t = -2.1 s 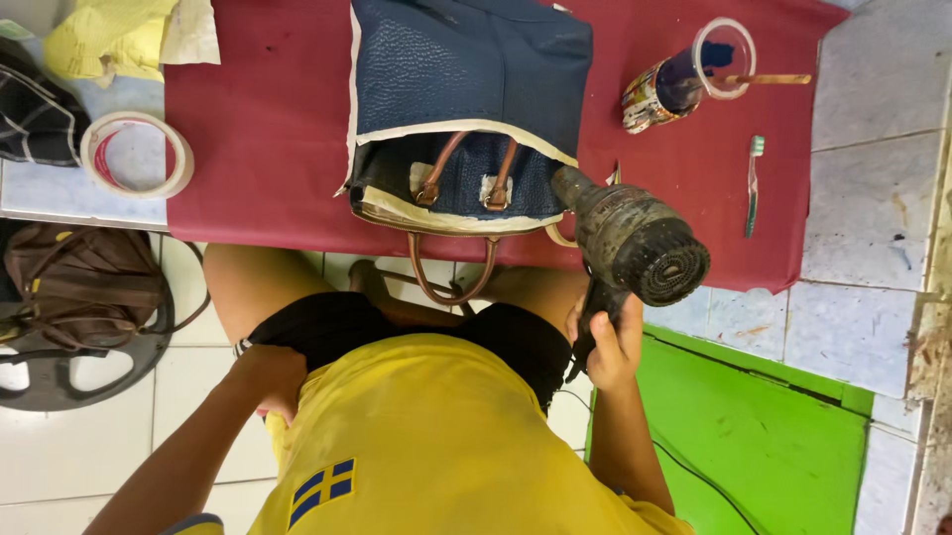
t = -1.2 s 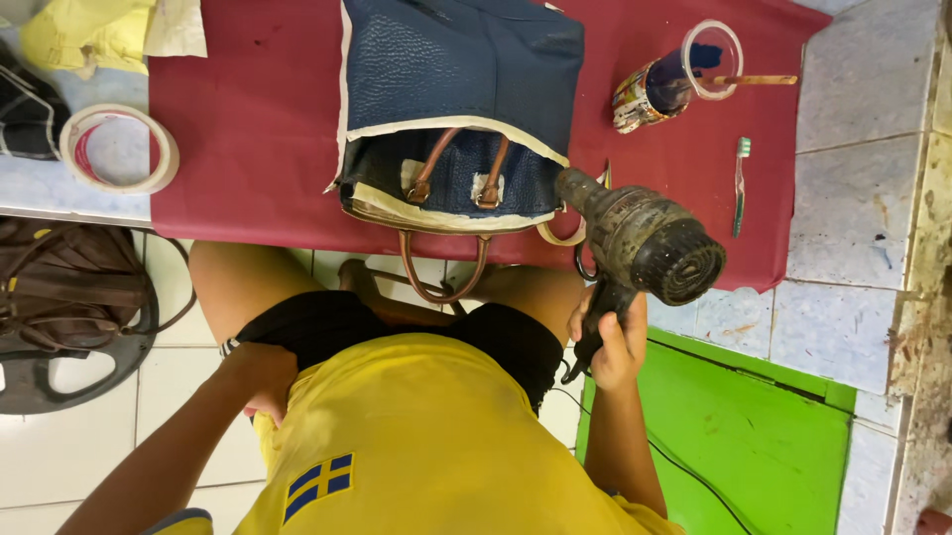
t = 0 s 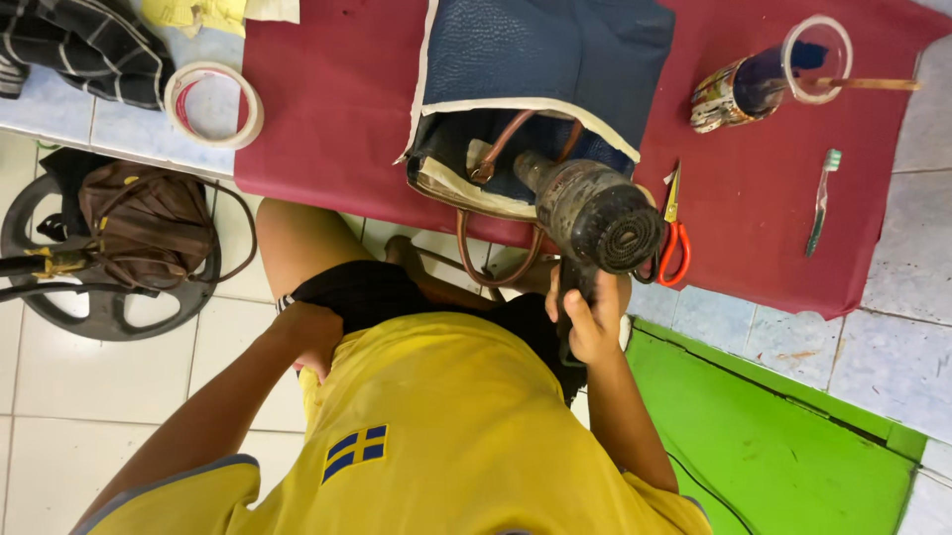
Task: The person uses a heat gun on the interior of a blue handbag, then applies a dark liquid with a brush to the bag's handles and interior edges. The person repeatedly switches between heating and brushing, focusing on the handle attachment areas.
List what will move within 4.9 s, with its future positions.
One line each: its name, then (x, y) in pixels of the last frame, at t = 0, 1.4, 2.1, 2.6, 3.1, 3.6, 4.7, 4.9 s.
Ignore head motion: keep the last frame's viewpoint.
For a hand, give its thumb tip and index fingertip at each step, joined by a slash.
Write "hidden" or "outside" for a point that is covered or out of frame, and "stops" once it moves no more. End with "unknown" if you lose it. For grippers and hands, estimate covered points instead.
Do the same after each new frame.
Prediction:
paint-stained gray and black hair dryer (heat gun): (589, 214) (590, 226) (604, 251) (694, 257) (674, 243) (635, 259) (579, 268) (672, 302)
right hand: (576, 299)/(590, 243) (575, 310)/(588, 254) (591, 336)/(587, 307) (658, 338)/(658, 318) (641, 322)/(640, 304) (618, 343)/(613, 325) (569, 341)/(569, 356) (643, 365)/(645, 375)

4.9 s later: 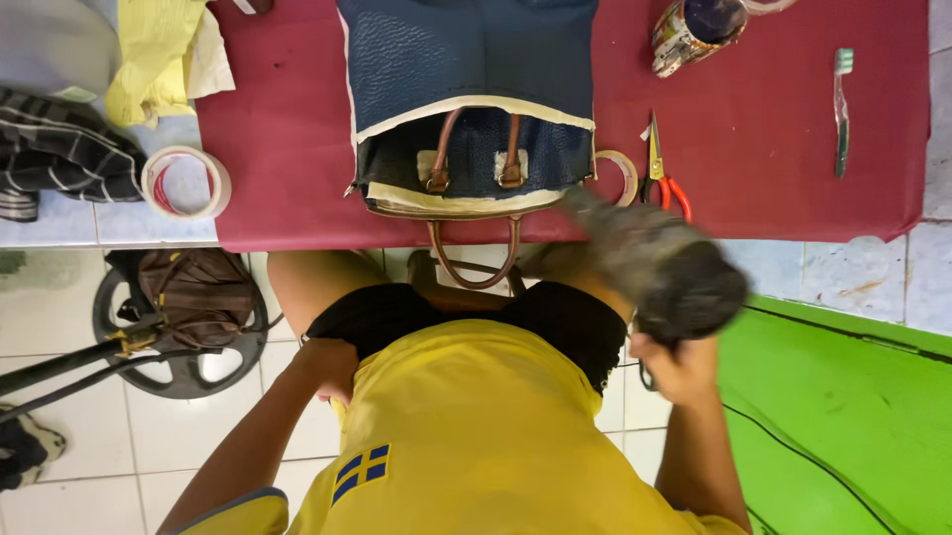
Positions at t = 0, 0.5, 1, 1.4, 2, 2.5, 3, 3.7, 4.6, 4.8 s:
paint-stained gray and black hair dryer (heat gun): (657, 265) (833, 134) (788, 87) (794, 94) (802, 96) stops
left hand: (359, 421)/(336, 405) (357, 417)/(338, 409) (354, 421)/(338, 410) (353, 425)/(333, 416) (358, 427)/(332, 409) (375, 345)/(363, 312) (369, 251)/(355, 239) (440, 196)/(430, 174) (449, 176)/(431, 158) (446, 170)/(433, 148)
right hand: (636, 338)/(642, 348) (782, 197)/(805, 208) (752, 155)/(790, 164) (737, 200)/(793, 193) (591, 335)/(618, 326) (578, 323)/(593, 299) (588, 316)/(603, 293) stops

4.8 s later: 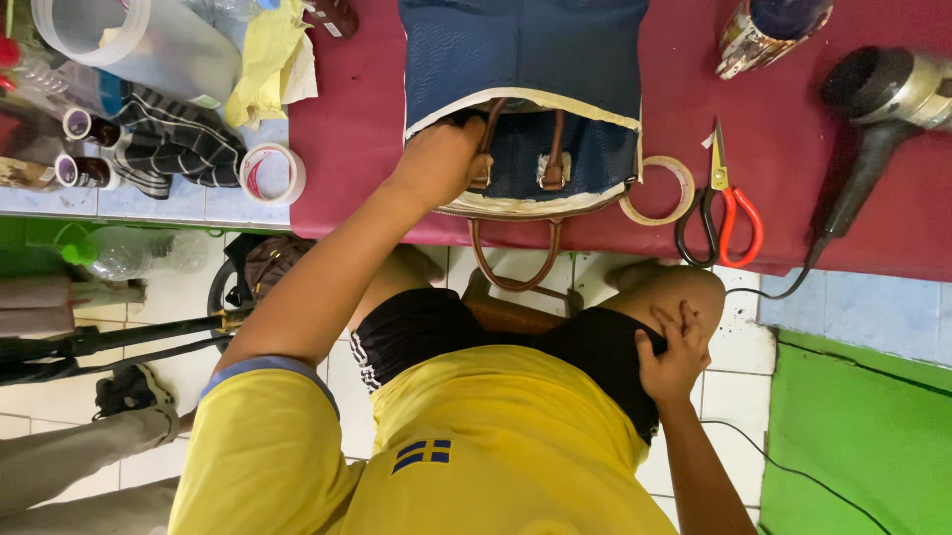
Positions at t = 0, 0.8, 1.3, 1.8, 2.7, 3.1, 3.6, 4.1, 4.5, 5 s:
left hand: (485, 168)/(475, 148) (487, 157)/(495, 112) (495, 153)/(495, 126) (492, 159)/(495, 131) (492, 158)/(491, 133) stops
right hand: (638, 340)/(656, 318) (642, 341)/(655, 317) (639, 339)/(656, 315) (626, 316)/(627, 307) outside outside outside outside outside outside

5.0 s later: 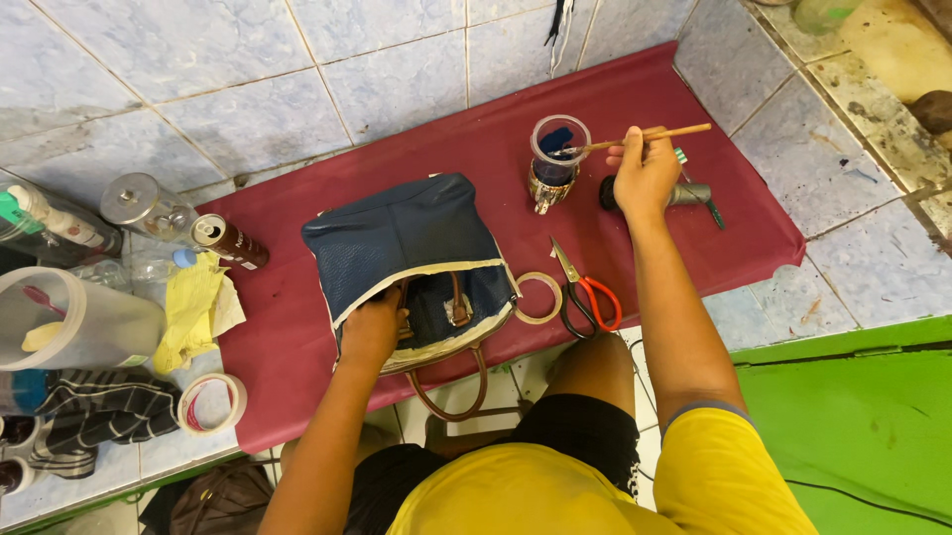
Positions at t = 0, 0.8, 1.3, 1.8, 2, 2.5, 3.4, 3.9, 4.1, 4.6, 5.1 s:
wooden-handled paintbrush: (628, 141) (550, 118) (520, 130) (512, 136) (513, 132) (537, 113) (553, 101) stops
left hand: (406, 319)/(399, 304) (411, 318)/(401, 283) (409, 319)/(406, 272) stops
right hand: (636, 133)/(625, 147) (539, 129)/(547, 121) (512, 146)/(528, 143) (508, 153)/(524, 150) (511, 149)/(527, 145) (526, 123)/(546, 121) (541, 112)/(559, 116) (541, 115)/(559, 121) (539, 113)/(564, 121) (540, 110)/(558, 112) (544, 110)/(558, 115)

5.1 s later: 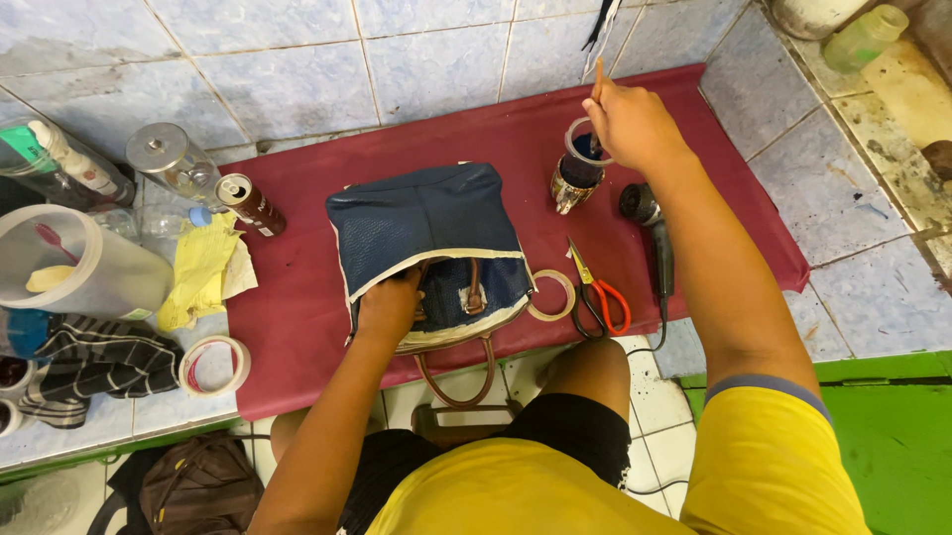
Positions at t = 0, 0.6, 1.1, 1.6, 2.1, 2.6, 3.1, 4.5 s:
wooden-handled paintbrush: (597, 101) (631, 132) (621, 147) (618, 151) (619, 153) (654, 139) (666, 133) (661, 131)
left hand: (421, 303)/(425, 257) (419, 303)/(416, 284) (420, 302)/(415, 284) (421, 301)/(417, 282) (421, 299)/(418, 280) (419, 300)/(416, 284) (422, 306)/(419, 268) (421, 306)/(423, 262)
right hand: (588, 109)/(600, 116) (622, 144)/(625, 139) (615, 155)/(617, 150) (614, 160)/(612, 158) (614, 160)/(611, 161) (649, 143)/(647, 146) (670, 126)/(664, 140) (663, 123)/(655, 134)

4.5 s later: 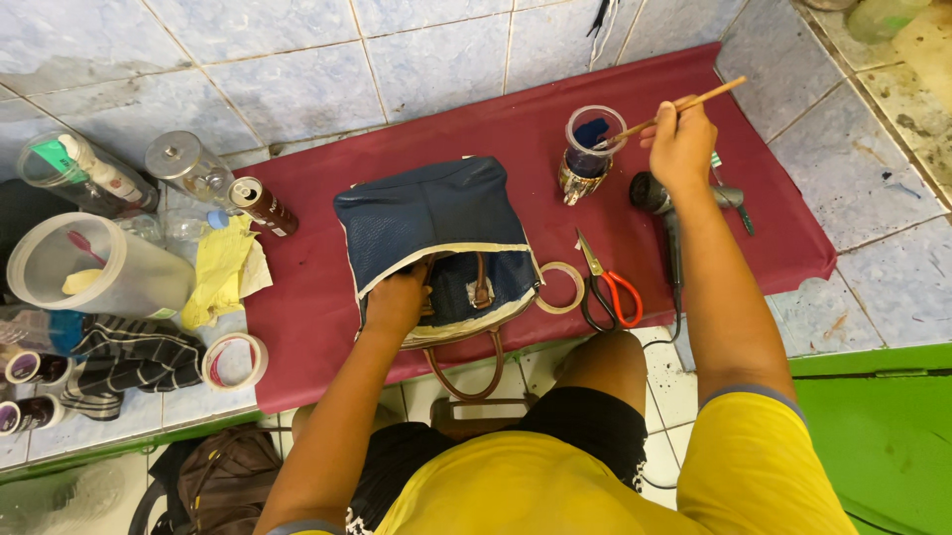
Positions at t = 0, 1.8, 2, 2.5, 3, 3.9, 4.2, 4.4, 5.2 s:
wooden-handled paintbrush: (665, 114) (711, 238) (671, 339) (539, 382) (524, 377) (532, 373) (543, 381) (536, 388) (503, 386)
left hand: (430, 300)/(430, 257) (427, 295)/(427, 277) (424, 296)/(425, 279) stops
right hand: (667, 106)/(659, 118) (805, 310)/(775, 302) (735, 354)/(718, 358) (553, 392)/(556, 397) (538, 386)/(535, 391) (550, 382)/(544, 387) (557, 390)/(553, 389) (550, 404)/(544, 397) (514, 407)/(506, 401)

